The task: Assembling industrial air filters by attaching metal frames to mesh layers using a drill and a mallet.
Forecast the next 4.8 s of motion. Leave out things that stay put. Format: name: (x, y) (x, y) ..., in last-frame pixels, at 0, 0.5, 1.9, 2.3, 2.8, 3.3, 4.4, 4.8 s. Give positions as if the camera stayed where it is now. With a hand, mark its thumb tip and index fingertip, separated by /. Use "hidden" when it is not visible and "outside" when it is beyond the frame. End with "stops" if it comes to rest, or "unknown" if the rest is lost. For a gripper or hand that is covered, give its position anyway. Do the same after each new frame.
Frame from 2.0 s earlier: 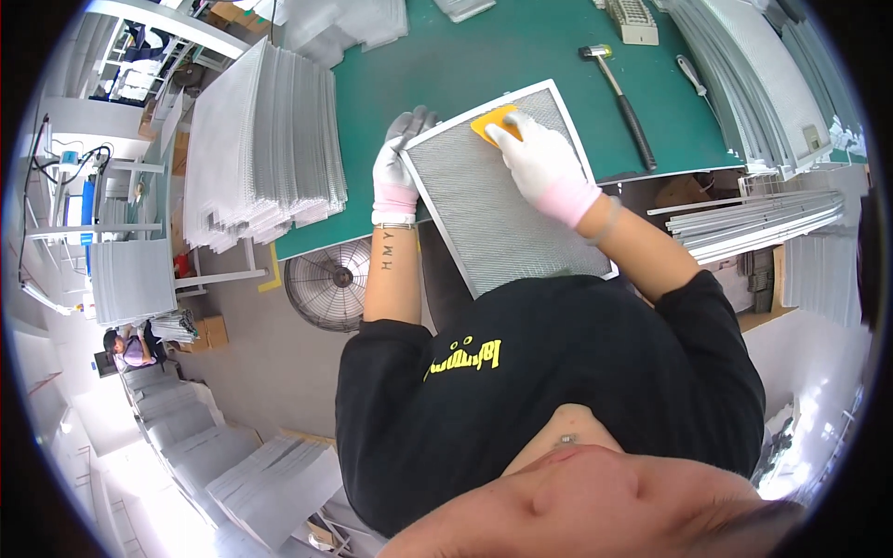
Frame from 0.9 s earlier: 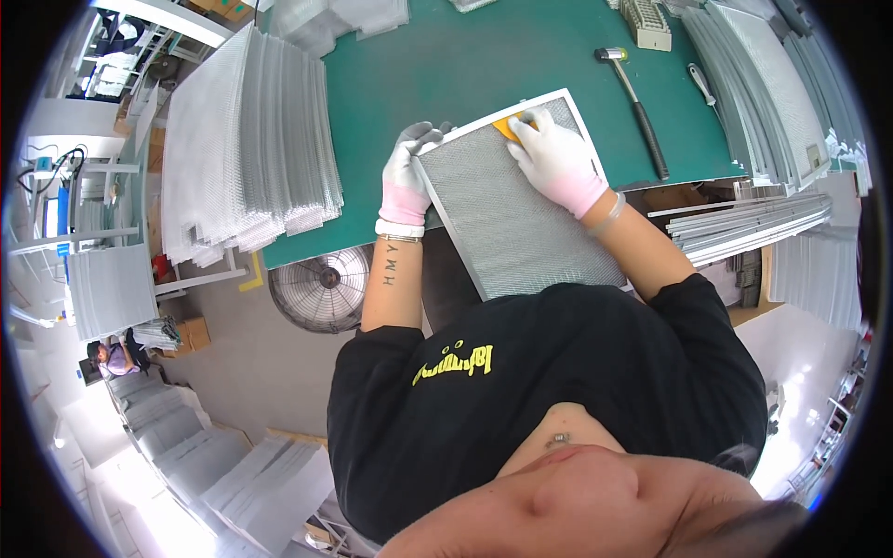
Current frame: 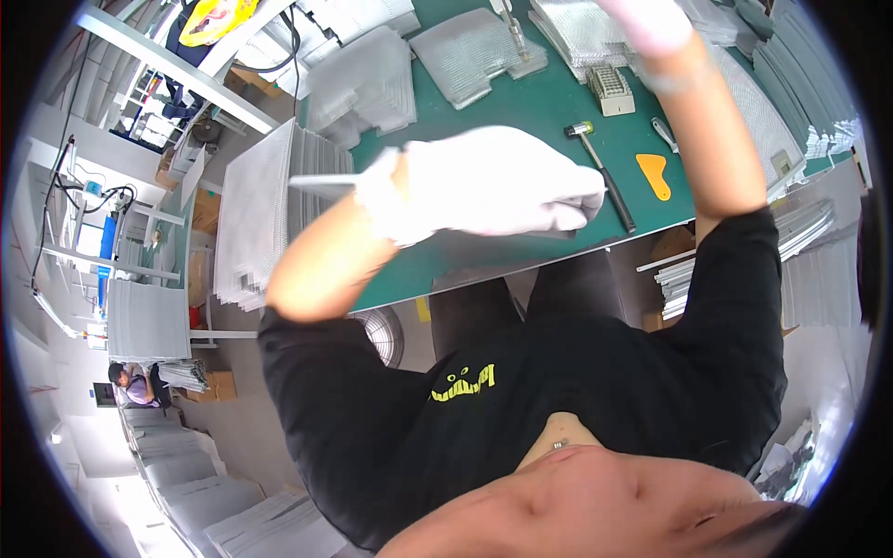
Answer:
metal-framed mesh filter: (419, 202) (454, 161) hidden (551, 215) (474, 260) (533, 282) (555, 284) (464, 278)
orange drill with gray screw feeder: hidden (495, 38) (461, 83) (478, 90) (487, 124) (446, 144) (417, 232) (504, 185)
left hand: (567, 219)/(569, 202) (580, 150)/(554, 131) (573, 172)/(564, 169) (558, 179)/(555, 169) (474, 361)/(475, 351) (506, 259)/(495, 246) (530, 291)/(530, 271) (534, 281)/(520, 270)
right hand: outside outside (484, 38)/(486, 64) (515, 5)/(462, 13) outside (467, 17)/(470, 33) (448, 217)/(390, 180) (498, 149)/(446, 142)

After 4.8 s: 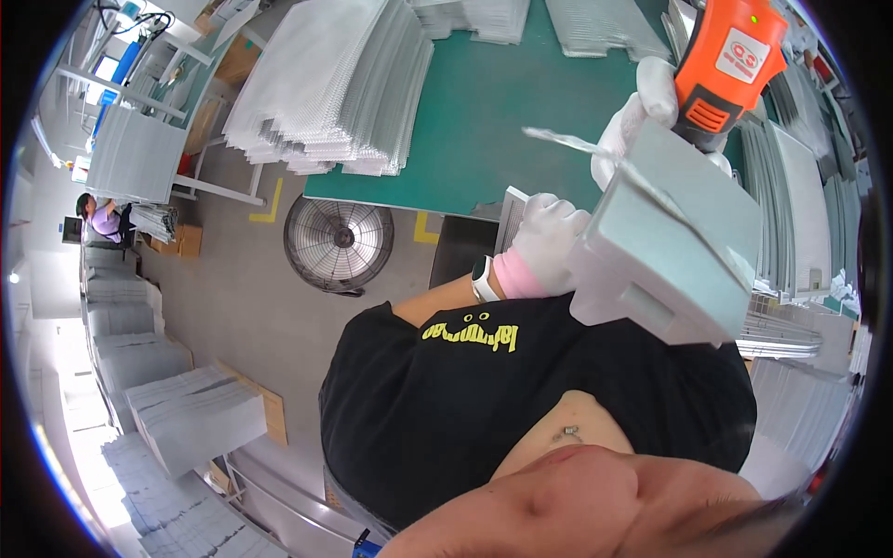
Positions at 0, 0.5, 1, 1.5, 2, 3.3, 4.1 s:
metal-framed mesh filter: (513, 216) (574, 213) (552, 179) (557, 182) (553, 187) (523, 105) (495, 106)
black-handled mallet: (679, 188) (679, 188) (679, 188) (686, 187) (546, 105) (714, 209) (725, 197)
left hand: (593, 256)/(585, 239) (587, 146)/(569, 133) (454, 185)/(454, 170) (469, 249)/(477, 247) (454, 254)/(458, 236) (586, 156)/(605, 127) (634, 151)/(616, 111)

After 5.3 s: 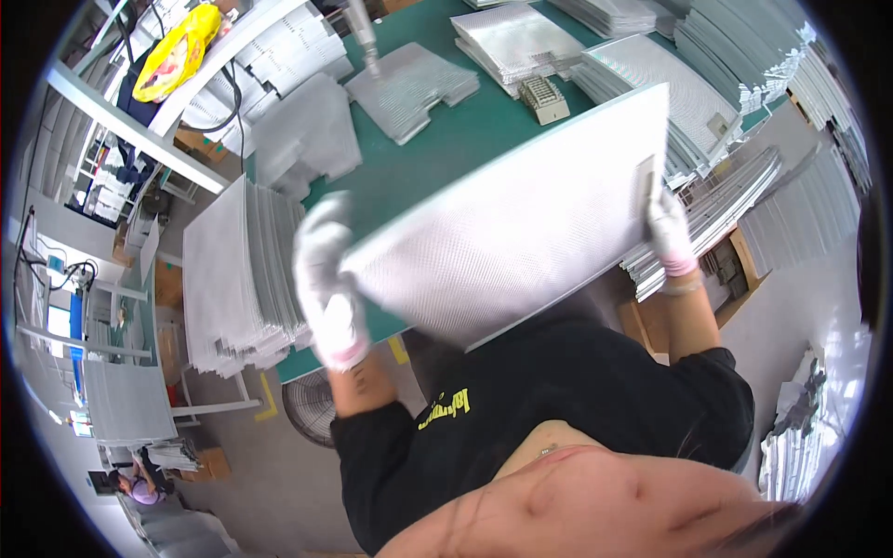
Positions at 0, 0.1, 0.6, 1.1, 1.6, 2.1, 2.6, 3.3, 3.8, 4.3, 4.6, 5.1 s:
metal-framed mesh filter: (523, 223) (593, 149) (656, 90) (664, 88) stops
black-handled mallet: hidden hidden (547, 215) (555, 201) (578, 170) stops
notched metal mesh sheet: (216, 272) (216, 272) (210, 274) (117, 338) (437, 232) (418, 236) (418, 236) hidden hidden hidden hidden hidden
notched metal mesh sheet: hidden hidden hidden hidden hidden (303, 130) (292, 130) (417, 240) (431, 231) (424, 236) (431, 241) (429, 244)
notched metal mesh sheet: hidden hidden hidden hidden hidden hidden hidden (419, 236) (341, 234) (211, 279) (220, 272) (220, 272)
left hand: (333, 290)/(325, 245) (288, 270)/(244, 242) (248, 307)/(212, 307) (109, 357)/(111, 333) (495, 285)/(459, 271) (421, 284)/(389, 258) (415, 276)/(384, 250) (406, 289)/(355, 272) (290, 304)/(245, 292) (185, 332)/(169, 320) (190, 329)/(162, 321) (399, 295)/(338, 292)
right hand: (648, 198)/(638, 185) (710, 183)/(703, 172) (716, 131)/(729, 134) (575, 215)/(559, 208) (492, 227)/(474, 201) (332, 95)/(348, 86) (295, 48)/(293, 43) (483, 249)/(486, 206) (499, 198)/(496, 171) (485, 248)/(473, 204) (486, 219)/(481, 184) (482, 220)/(483, 173)

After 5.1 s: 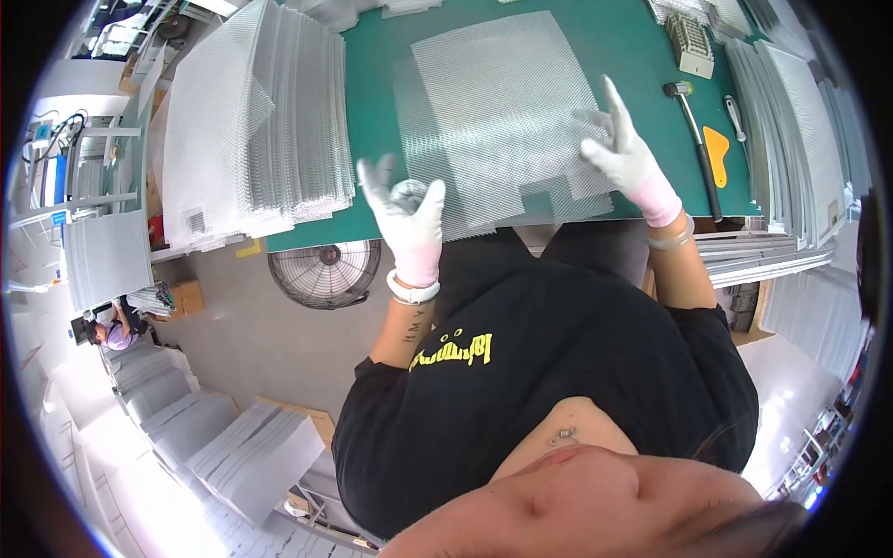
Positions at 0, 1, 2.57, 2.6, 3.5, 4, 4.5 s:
notched metal mesh sheet: (500, 133) (509, 112) (521, 116) stops
left hand: (447, 188)/(367, 161) (484, 176)/(455, 137) (484, 185)/(459, 136) (482, 186)/(456, 137) (470, 89)/(446, 53) outside outside
right hand: (585, 142)/(604, 85) (590, 155)/(597, 110) outside outside outside outside outside

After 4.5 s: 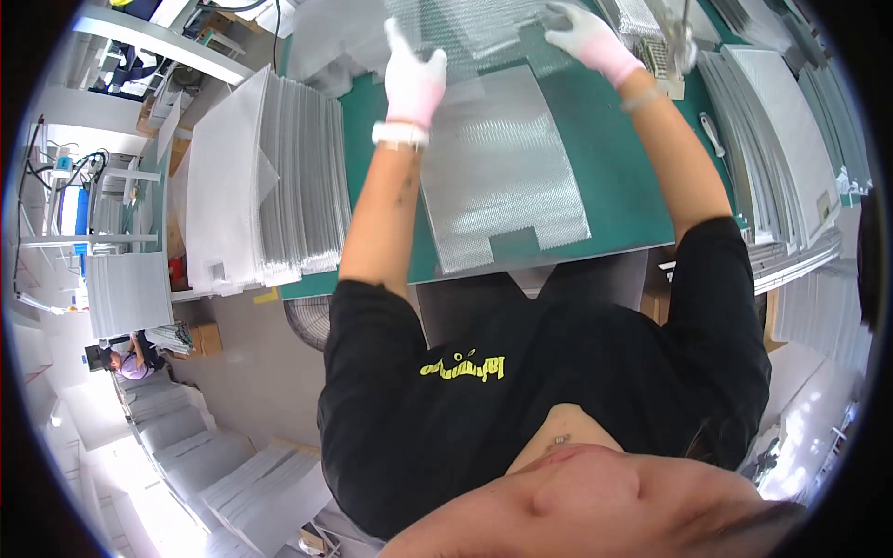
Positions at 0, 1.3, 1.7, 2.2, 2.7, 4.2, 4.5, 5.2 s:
notched metal mesh sheet: (223, 179) (223, 179) (223, 179) (223, 179) (223, 179) (353, 148) (458, 168) (485, 168)
notched metal mesh sheet: (481, 25) (477, 146) (481, 174) (482, 169) (481, 193) (481, 193) (481, 193) hidden
notched metal mesh sheet: hidden hidden hidden hidden hidden (228, 204) (241, 188) (254, 174)
left hand: (439, 49)/(387, 24) (454, 219)/(408, 180) (466, 227)/(430, 194) (468, 229)/(434, 195) (473, 223)/(459, 191) (263, 140)/(289, 104) (287, 156)/(341, 131) (468, 230)/(427, 191)
right hand: (549, 27)/outside (575, 204)/(578, 160) (564, 212)/(567, 175) (564, 214)/(565, 177) (394, 190)/(380, 143) (568, 138)/(533, 45) (629, 183)/(632, 122) (574, 213)/(574, 179)

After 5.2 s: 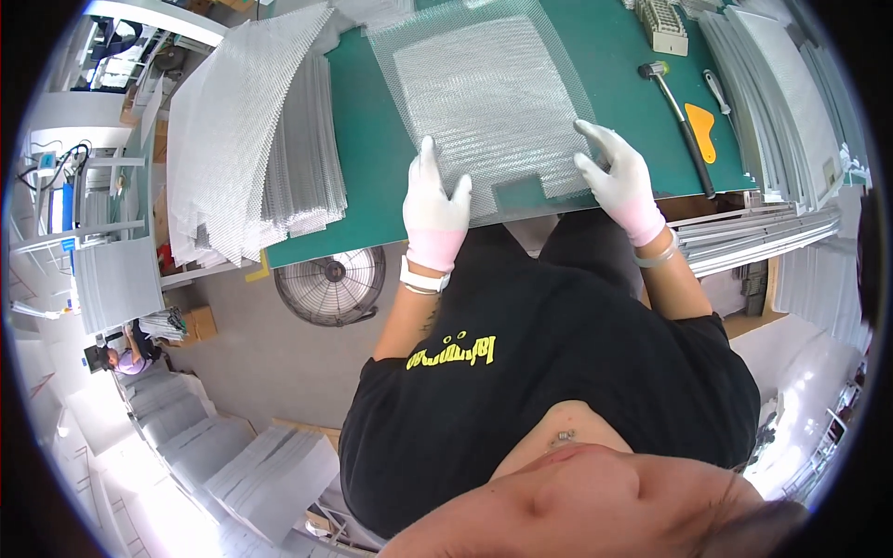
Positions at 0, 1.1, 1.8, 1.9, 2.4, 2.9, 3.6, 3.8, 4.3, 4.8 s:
notched metal mesh sheet: hidden hidden outside outside (526, 46) (487, 92) (487, 99) (497, 100) (504, 132) (506, 128)
small gray filter latch: hidden hidden hidden hidden hidden hidden hidden hidden (669, 47) (519, 272)
left hand: (466, 178)/(422, 136) (453, 179)/(420, 138) (431, 158)/(392, 121) (435, 147)/(411, 112) (478, 114)/(459, 88) (468, 167)/(428, 131) (465, 167)/(425, 133) (464, 168)/(447, 123) (429, 230)/(427, 219) (473, 221)/(479, 231)
right hand: (581, 158)/(580, 123) (591, 165)/(585, 133) outside outside (589, 146)/(641, 78) (569, 135)/(584, 75) (566, 136)/(572, 101) (646, 57)/(639, 41) (667, 64)/(666, 45) (517, 259)/(528, 238)

